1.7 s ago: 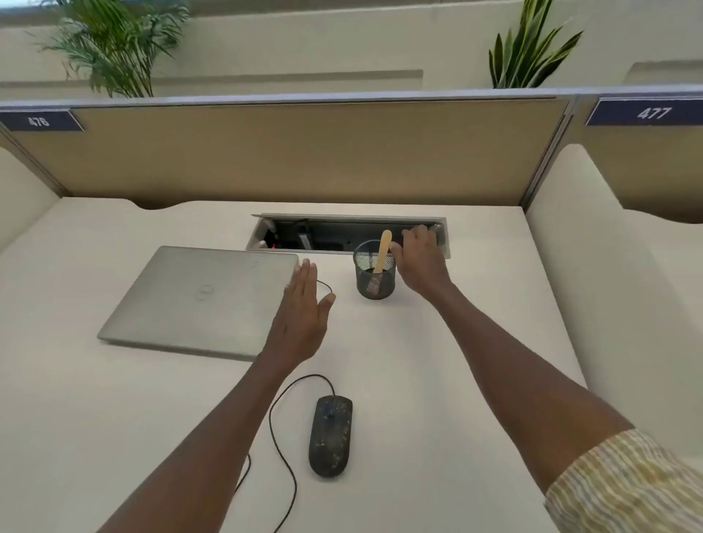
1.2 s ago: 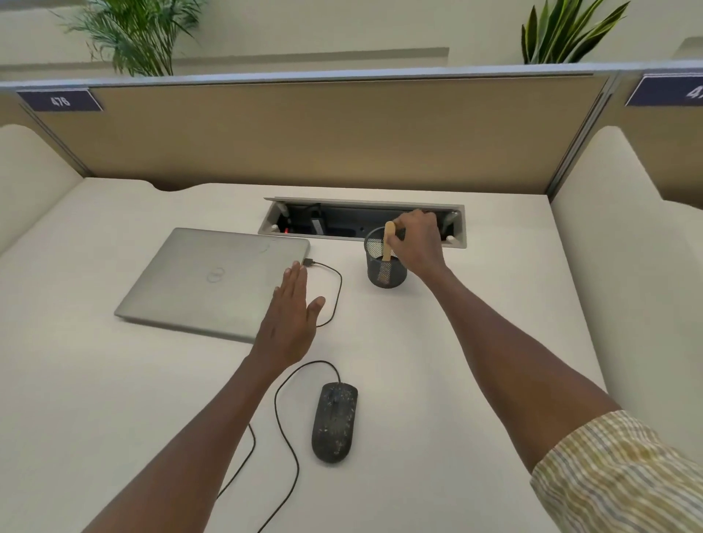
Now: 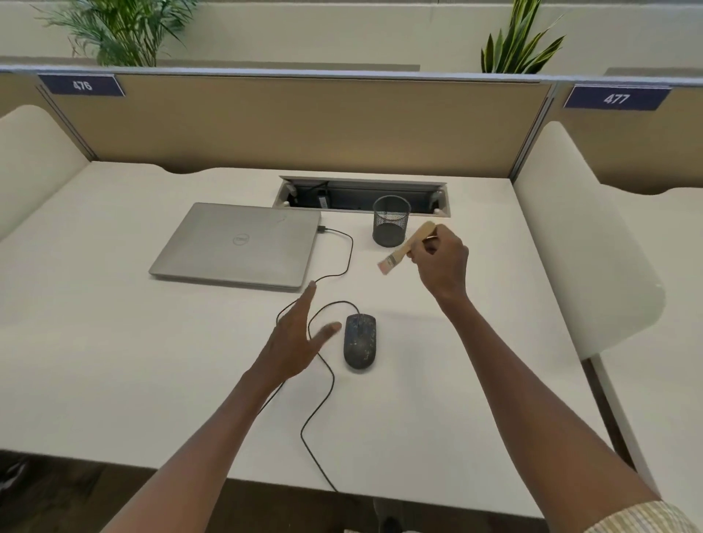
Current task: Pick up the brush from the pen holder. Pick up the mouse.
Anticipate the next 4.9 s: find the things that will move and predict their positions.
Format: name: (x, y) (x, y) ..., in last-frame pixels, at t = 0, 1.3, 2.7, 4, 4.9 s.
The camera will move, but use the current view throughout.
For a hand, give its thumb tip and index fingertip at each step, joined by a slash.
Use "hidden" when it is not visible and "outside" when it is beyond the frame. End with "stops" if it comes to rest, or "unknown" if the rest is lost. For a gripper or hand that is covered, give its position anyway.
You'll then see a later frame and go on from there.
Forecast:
small wooden-handled brush: (408, 247) (431, 285) (421, 291) (410, 314) (398, 418)
dark gray wired mouse: (360, 341) (360, 341) (361, 338) (315, 351) (299, 482)
left hand: (337, 326)/(310, 282) (360, 376)/(343, 308) (366, 371)/(349, 311) (328, 404)/(304, 319) outside/(283, 429)
right hand: (417, 240)/(420, 244) (443, 280)/(446, 284) (431, 286)/(434, 288) (425, 310)/(426, 308) (416, 412)/(416, 405)

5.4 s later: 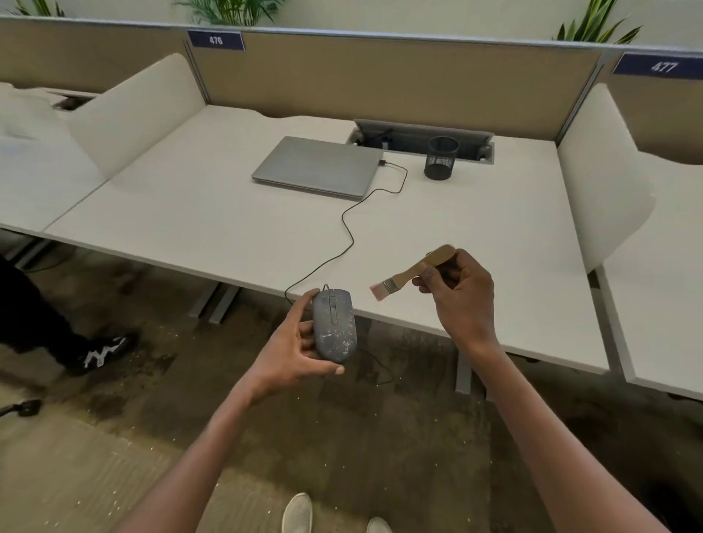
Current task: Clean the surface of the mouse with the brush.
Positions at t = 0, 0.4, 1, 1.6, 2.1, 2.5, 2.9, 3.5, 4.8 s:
small wooden-handled brush: (413, 271) (371, 317) (259, 372) (274, 377) (267, 372) (265, 369) (243, 383) (252, 371) (250, 391)
dark gray wired mouse: (334, 324) (285, 362) (215, 414) (240, 434) (235, 437) (227, 436) (229, 434) (231, 442) (234, 425)
left hand: (343, 377)/(322, 292) (279, 416)/(279, 326) (193, 470)/(220, 371) (218, 491)/(244, 386) (212, 495)/(239, 386) (205, 493)/(230, 386) (207, 492)/(232, 384) (209, 499)/(235, 391) (216, 486)/(234, 378)
right hand: (424, 267)/(426, 263) (379, 310)/(383, 304) (261, 368)/(290, 343) (277, 370)/(298, 326) (269, 364)/(291, 324) (268, 362)/(287, 319) (245, 374)/(262, 324) (253, 364)/(270, 321) (253, 381)/(284, 336)

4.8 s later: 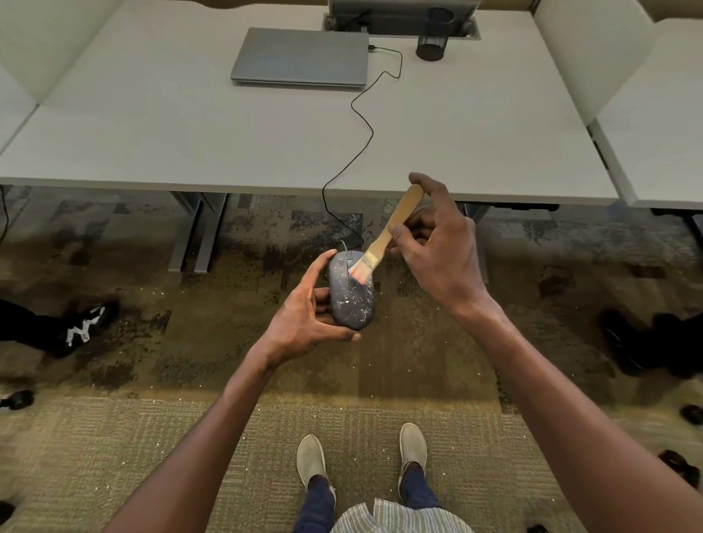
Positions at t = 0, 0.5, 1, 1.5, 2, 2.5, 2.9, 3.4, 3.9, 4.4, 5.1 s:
small wooden-handled brush: (388, 234) (411, 225) (410, 226) (387, 244) (385, 250) (407, 242) (403, 246) (393, 254) (407, 251) (405, 249) (406, 234)
dark gray wired mouse: (351, 289) (352, 291) (352, 290) (352, 288) (355, 288) (351, 284) (347, 278) (342, 271) (345, 273) (348, 276) (352, 286)
left hand: (354, 339)/(334, 251) (356, 343)/(335, 254) (355, 343)/(334, 252) (357, 341)/(333, 251) (359, 340)/(334, 251) (360, 335)/(331, 248) (359, 329)/(325, 245) (360, 320)/(319, 242) (355, 324)/(320, 245) (360, 327)/(327, 242) (354, 339)/(337, 248)
right hand: (392, 223)/(415, 173) (415, 215)/(446, 169) (417, 215)/(448, 171) (391, 234)/(419, 184) (388, 241)/(412, 193) (413, 232)/(443, 189) (407, 239)/(434, 201) (396, 248)/(420, 208) (410, 246)/(431, 209) (410, 242)/(433, 204) (418, 225)/(430, 196)

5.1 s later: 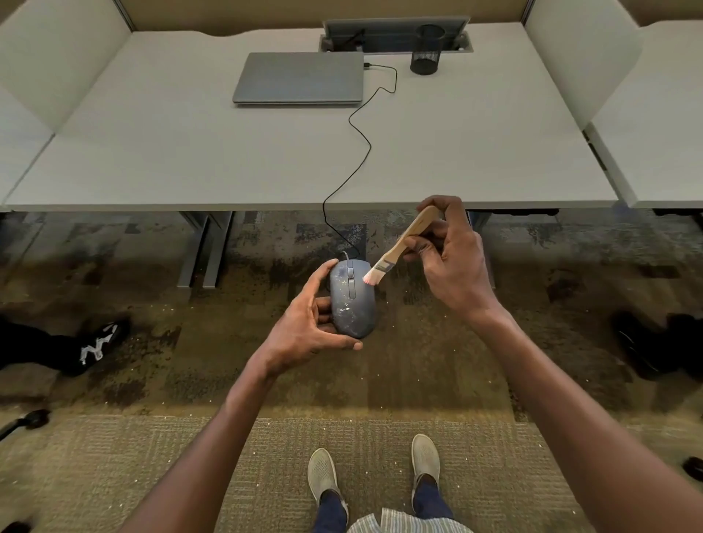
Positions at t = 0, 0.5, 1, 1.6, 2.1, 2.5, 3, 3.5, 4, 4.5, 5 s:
small wooden-handled brush: (402, 245) (403, 229) (377, 229) (371, 272) (379, 278) (388, 251) (395, 245) (386, 230) (368, 239) (374, 245) (393, 235)
dark gray wired mouse: (353, 298) (353, 297) (350, 295) (331, 280) (324, 272) (327, 281) (334, 286) (341, 296) (344, 289) (362, 293) (364, 275)
left hand: (355, 350)/(336, 260) (356, 348)/(336, 261) (353, 344)/(329, 261) (350, 323)/(305, 254) (346, 315)/(298, 245) (342, 330)/(306, 252) (345, 336)/(314, 253) (342, 347)/(324, 258) (344, 343)/(330, 248) (358, 344)/(344, 252) (374, 329)/(345, 272)
right hand: (414, 236)/(424, 208) (409, 224)/(423, 178) (381, 226)/(389, 189) (382, 271)/(378, 253) (398, 275)/(388, 256) (402, 252)/(402, 230) (402, 243)/(412, 223) (388, 227)/(404, 206) (372, 233)/(375, 210) (380, 241)/(388, 224) (400, 231)/(412, 220)

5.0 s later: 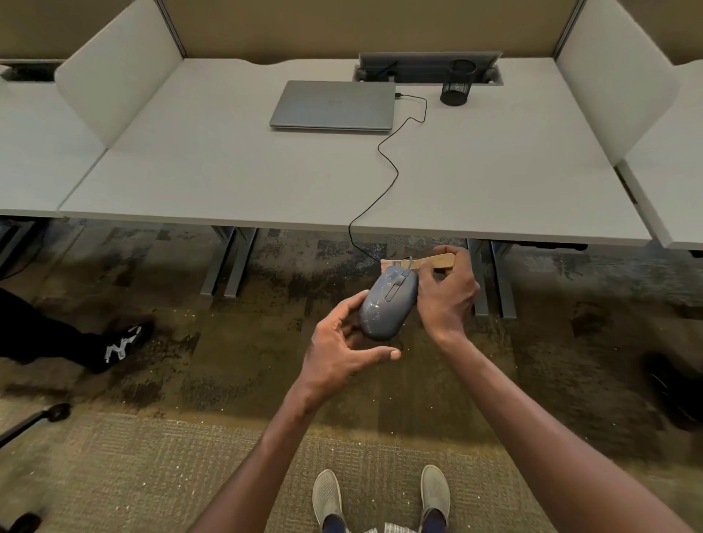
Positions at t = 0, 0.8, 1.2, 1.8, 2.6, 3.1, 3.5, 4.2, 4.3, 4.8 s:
small wooden-handled brush: (417, 264) (414, 270) (406, 271) (418, 278) (327, 273) (314, 265) (318, 247) (313, 273) (316, 259) (334, 260)
dark gray wired mouse: (388, 302) (379, 305) (370, 304) (344, 296) (353, 302) (349, 303) (353, 298) (348, 298) stops
left hand: (395, 358)/(368, 297) (388, 344)/(351, 302) (373, 348)/(336, 300) (344, 333)/(313, 289) (359, 327)/(327, 289) (356, 330)/(334, 303) (354, 331)/(325, 294) (349, 326)/(317, 289) (348, 327)/(317, 289) (346, 334)/(316, 291)
right hand: (425, 261)/(438, 250) (422, 266)/(434, 257) (413, 268)/(427, 258) (422, 274)/(445, 256) (325, 267)/(321, 207) (310, 253)/(303, 194) (315, 236)/(312, 176) (309, 261)/(292, 211) (314, 252)/(298, 202) (335, 250)/(317, 203)

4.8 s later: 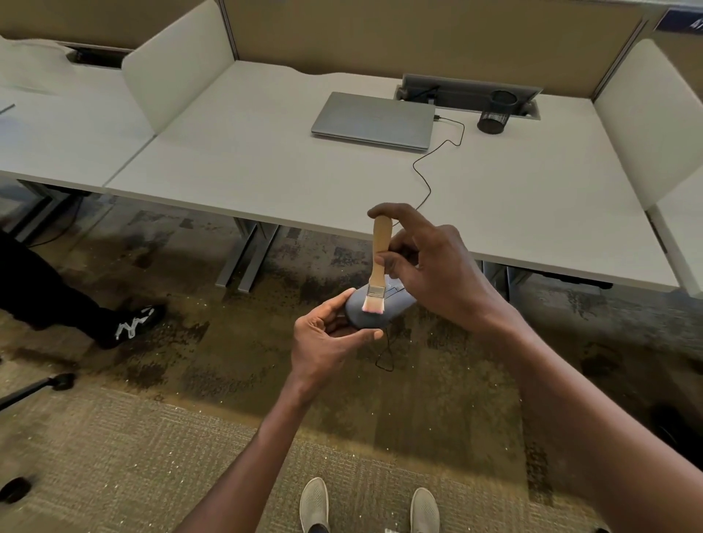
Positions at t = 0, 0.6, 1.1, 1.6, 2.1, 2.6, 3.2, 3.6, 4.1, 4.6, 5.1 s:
small wooden-handled brush: (379, 265) (375, 250) (374, 245) (375, 255) (395, 252) (395, 249) (397, 243) (404, 247) (409, 244) (376, 249) (386, 240)
dark gray wired mouse: (381, 299) (388, 308) (384, 316) (376, 316) (374, 312) (374, 310) (372, 311) (371, 315) (366, 314) (372, 317) (365, 312)
left hand: (375, 338)/(349, 293) (381, 349)/(359, 298) (379, 358)/(356, 305) (373, 354)/(348, 305) (371, 348)/(345, 299) (368, 349)/(346, 300) (364, 352)/(342, 301) (364, 354)/(342, 304) (359, 354)/(337, 305) (364, 360)/(346, 307) (357, 353)/(338, 303)
right hand: (381, 255)/(372, 209) (375, 240)/(376, 181) (374, 231)/(375, 172) (379, 244)/(380, 193) (398, 246)/(400, 202) (397, 241)/(402, 191) (400, 236)/(405, 191) (407, 239)/(410, 192) (413, 236)/(417, 189) (376, 233)/(379, 179) (388, 228)/(393, 178)

